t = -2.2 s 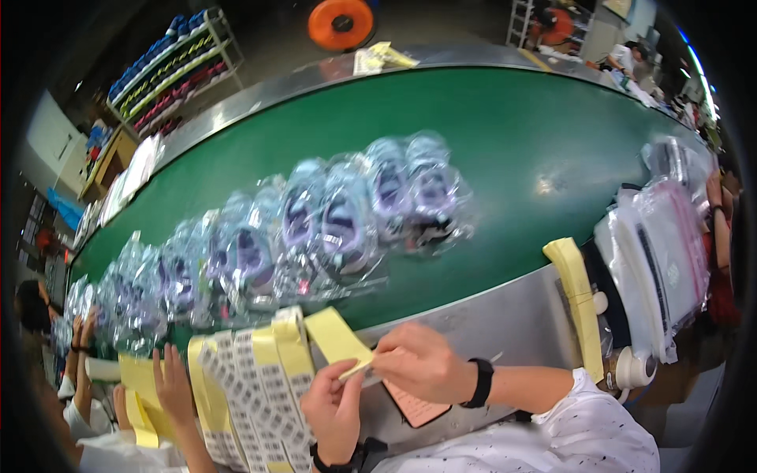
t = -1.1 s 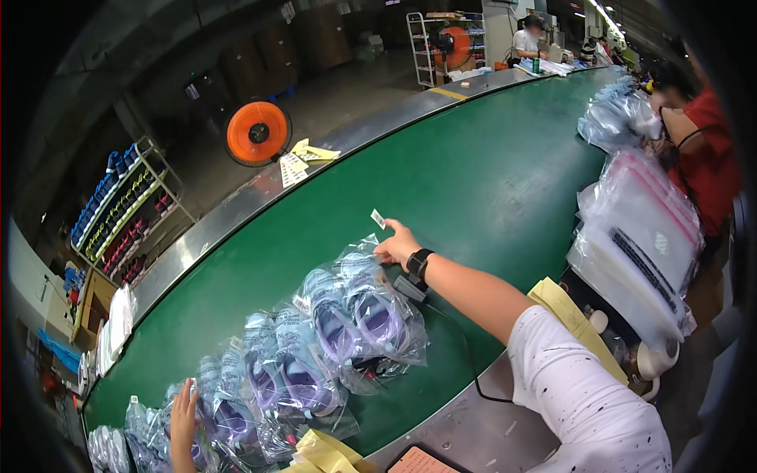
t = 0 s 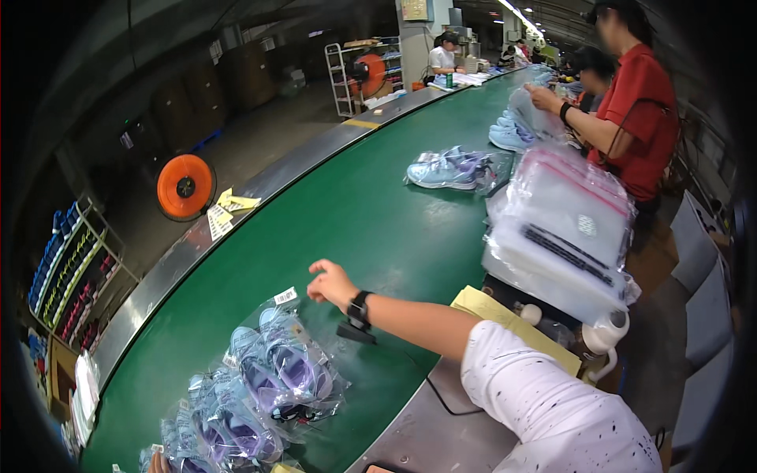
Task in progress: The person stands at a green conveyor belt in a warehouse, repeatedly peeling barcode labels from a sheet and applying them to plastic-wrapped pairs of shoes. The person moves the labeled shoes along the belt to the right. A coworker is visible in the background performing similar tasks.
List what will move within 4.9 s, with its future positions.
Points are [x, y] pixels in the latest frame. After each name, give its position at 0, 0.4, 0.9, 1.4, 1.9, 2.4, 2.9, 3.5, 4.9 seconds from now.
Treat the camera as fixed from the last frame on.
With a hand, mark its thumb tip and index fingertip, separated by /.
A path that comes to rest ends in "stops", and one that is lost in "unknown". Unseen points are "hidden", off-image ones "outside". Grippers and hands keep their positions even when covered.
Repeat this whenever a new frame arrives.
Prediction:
right hand: [309, 287]/[310, 271] [400, 388]/[391, 382] [401, 376]/[391, 374] [401, 382]/[393, 380] unknown

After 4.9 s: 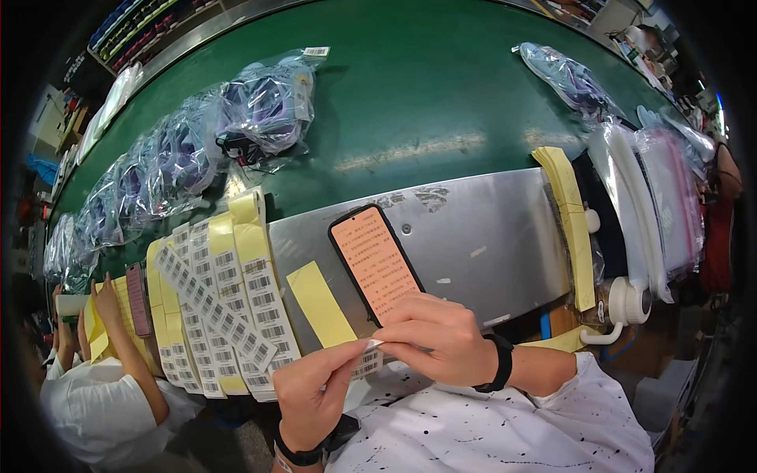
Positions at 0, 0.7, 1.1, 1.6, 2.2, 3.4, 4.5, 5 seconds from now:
barcode label strip with yellow backing: [345, 345] [339, 296] [347, 286] [321, 285] [307, 304] [317, 299] [316, 278] [325, 271]
bagged pair of blue shoes: [568, 80] [568, 80] [568, 80] [568, 80] [568, 80] [388, 93] [386, 87] [386, 87]
white barcode label: [371, 344] [339, 243] [342, 225] [374, 202] [359, 205] [384, 10] [430, 50] [420, 62]
left hand: [351, 357]/[354, 343] [315, 274]/[318, 251] [325, 260]/[321, 235] [293, 273]/[280, 238] [255, 259]/[276, 254] [277, 262]/[285, 255] [287, 270]/[293, 265] [297, 269]/[303, 263]
right hand: [392, 343]/[384, 334] [369, 261]/[363, 249] [372, 240]/[366, 228] [410, 227]/[397, 206] [413, 260]/[383, 222] [393, 82]/[398, 35] [436, 58]/[440, 59] [422, 67]/[425, 68]

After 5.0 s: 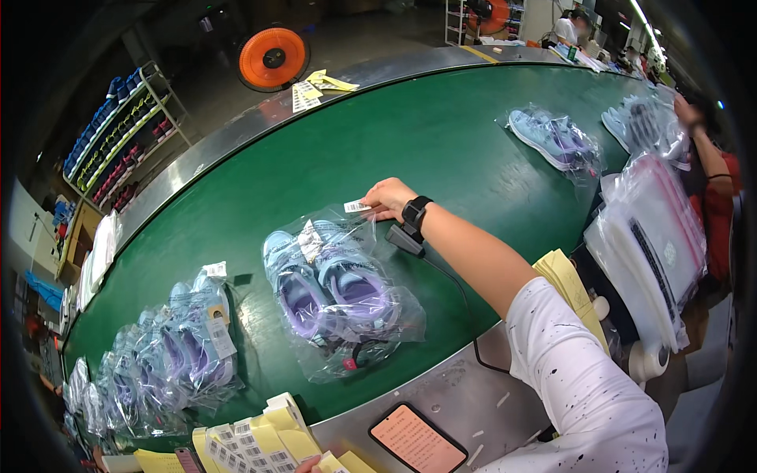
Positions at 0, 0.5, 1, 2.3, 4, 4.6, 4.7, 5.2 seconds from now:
barcode label strip with yellow backing: [341, 465] outside [360, 471] [402, 469] [410, 466] [412, 467] [414, 467] [386, 459]
white barcode label: [356, 206] [257, 238] stops
white barcode label: hidden hidden hidden [404, 466] [415, 469] [428, 465] [428, 464] [437, 431]
left hand: [316, 469]/[319, 459] [329, 465]/[314, 449] outside/[290, 455] [385, 462]/[372, 451] [411, 472]/[403, 455] outside/[418, 461] outside/[417, 460] [383, 465]/[353, 437]
right hand: [362, 200]/[366, 199] [360, 234]/[364, 229] [346, 411]/[322, 390] [414, 444]/[412, 444] [435, 456]/[434, 454] [453, 455]/[447, 455] [454, 455]/[446, 455] [466, 398]/[467, 398]

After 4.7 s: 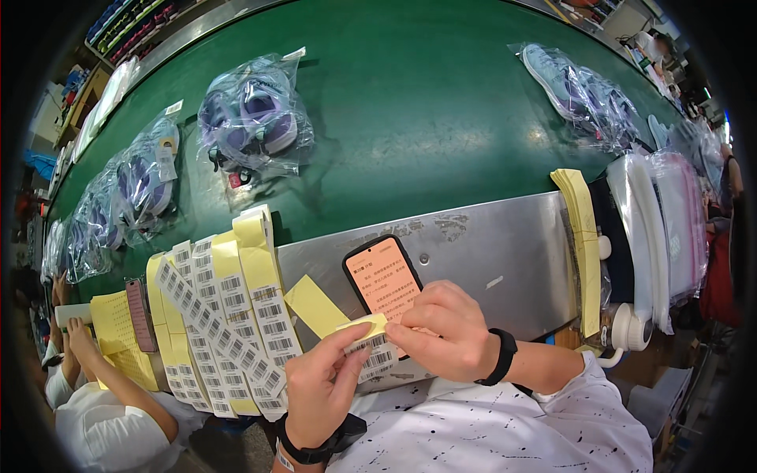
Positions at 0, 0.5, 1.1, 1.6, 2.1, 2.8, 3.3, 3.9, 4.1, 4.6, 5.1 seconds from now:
barcode label strip with yellow backing: [355, 339] [324, 322] [317, 322] [315, 323] [316, 318] [308, 296] [318, 288] [341, 310] [336, 311] [360, 300] [374, 289]
bagged pair of blue shoes: [562, 86] [562, 86] [555, 85] [369, 84] [381, 94] [364, 96] stops
bagged pair of blue shoes: [612, 110] [612, 110] [612, 110] [612, 110] [612, 110] [612, 110] [612, 110] [593, 95] [587, 97] [452, 94] [452, 94]
white barcode label: [373, 338] [402, 259] hidden hidden [434, 9] outside [431, 20] [399, 30] stops
white barcode label: hidden hidden hidden hidden hidden hidden hidden hidden hidden [347, 285] [391, 290]
left hand: [359, 354]/[360, 333] [319, 330]/[294, 281] [303, 310]/[287, 276] [299, 313]/[282, 276] [306, 306]/[286, 270] [311, 305]/[291, 271] [325, 302]/[304, 270] [327, 301]/[289, 268] [314, 308]/[296, 284] [329, 293]/[327, 275] [365, 307]/[333, 255]
right hand: [407, 338]/[399, 328] [446, 240]/[447, 243] [555, 91]/[545, 55] [392, 35]/outside [421, 54]/[439, 39] [445, 18]/[449, 19] [427, 41]/[429, 41] [585, 81]/[587, 83] [586, 105]/[586, 99] [415, 209]/[402, 190] [434, 271]/[434, 266]

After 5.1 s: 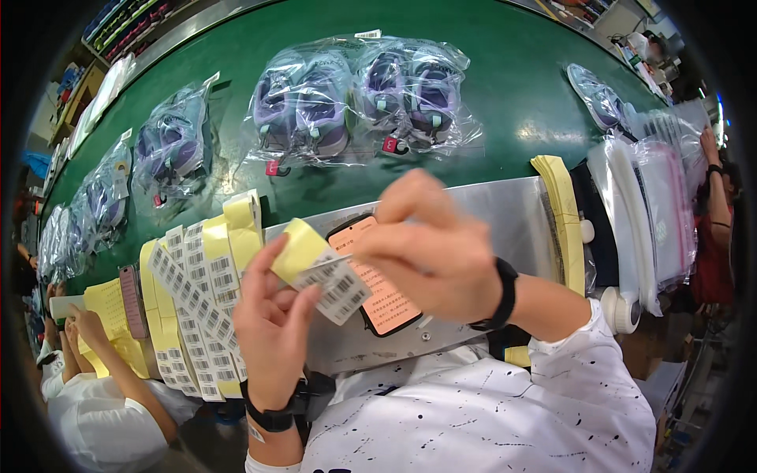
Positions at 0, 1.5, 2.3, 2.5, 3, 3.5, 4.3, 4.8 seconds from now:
barcode label strip with yellow backing: [322, 272] hidden hidden hidden hidden [327, 285] [365, 280] [368, 285]
bagged pair of blue shoes: [600, 101] [600, 101] [600, 101] [600, 101] [600, 101] [576, 90] [421, 65] [421, 65]
white barcode label: [325, 266] [484, 25] [371, 16] stops
left hand: [314, 289]/[283, 240] [286, 276]/[291, 267] [299, 275]/[303, 265] [296, 275]/[301, 265] [294, 275]/[297, 267] [302, 281]/[303, 266] [363, 311]/[357, 293] [378, 315]/[373, 295]
right hand: [369, 248]/[366, 242] [481, 45]/[485, 41] [472, 69]/[489, 58] [430, 108]/[440, 105] [469, 52]/[472, 54] [563, 89]/[561, 90] [398, 302]/[399, 295] [416, 296]/[411, 287]

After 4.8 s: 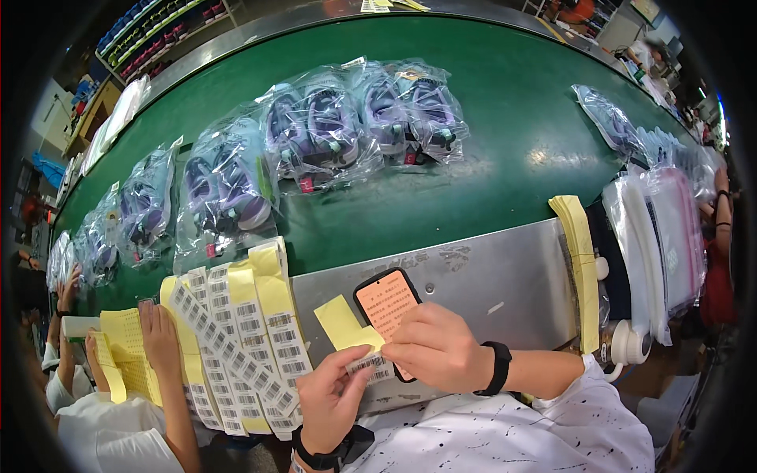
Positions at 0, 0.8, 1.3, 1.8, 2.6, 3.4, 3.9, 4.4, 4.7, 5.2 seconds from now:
barcode label strip with yellow backing: [355, 343] [320, 319] [327, 317] [321, 314] hidden [355, 318] [387, 299] [402, 294] [388, 293] [370, 291]
bagged pair of blue shoes: [409, 111] [409, 111] [392, 119] stops
bagged pair of blue shoes: [609, 121] [609, 121] [609, 121] [609, 121] [609, 121] [556, 121] [486, 134] stops
white barcode label: [369, 358] [480, 60] [450, 56] [450, 63] [436, 76] stops
white barcode label: hidden hidden hidden hidden hidden [352, 328] [397, 319] [455, 219] [482, 166] [511, 101]
left hand: [367, 372]/[362, 352] [302, 326]/[291, 305] [299, 326]/[294, 313] [182, 222]/[185, 222] [328, 326]/[317, 307] [343, 329]/[313, 298] [377, 327]/[371, 306] [378, 287]/[375, 264] [433, 266]/[430, 239] [371, 311]/[352, 287]
right hand: [404, 357]/[397, 348] [477, 83]/[482, 74] [436, 89]/[450, 71] [453, 67]/[455, 67] [476, 75]/[477, 65] [548, 110]/[545, 108] [438, 285]/[431, 280] [420, 319]/[423, 315] [427, 326]/[426, 318] [523, 114]/[520, 116]

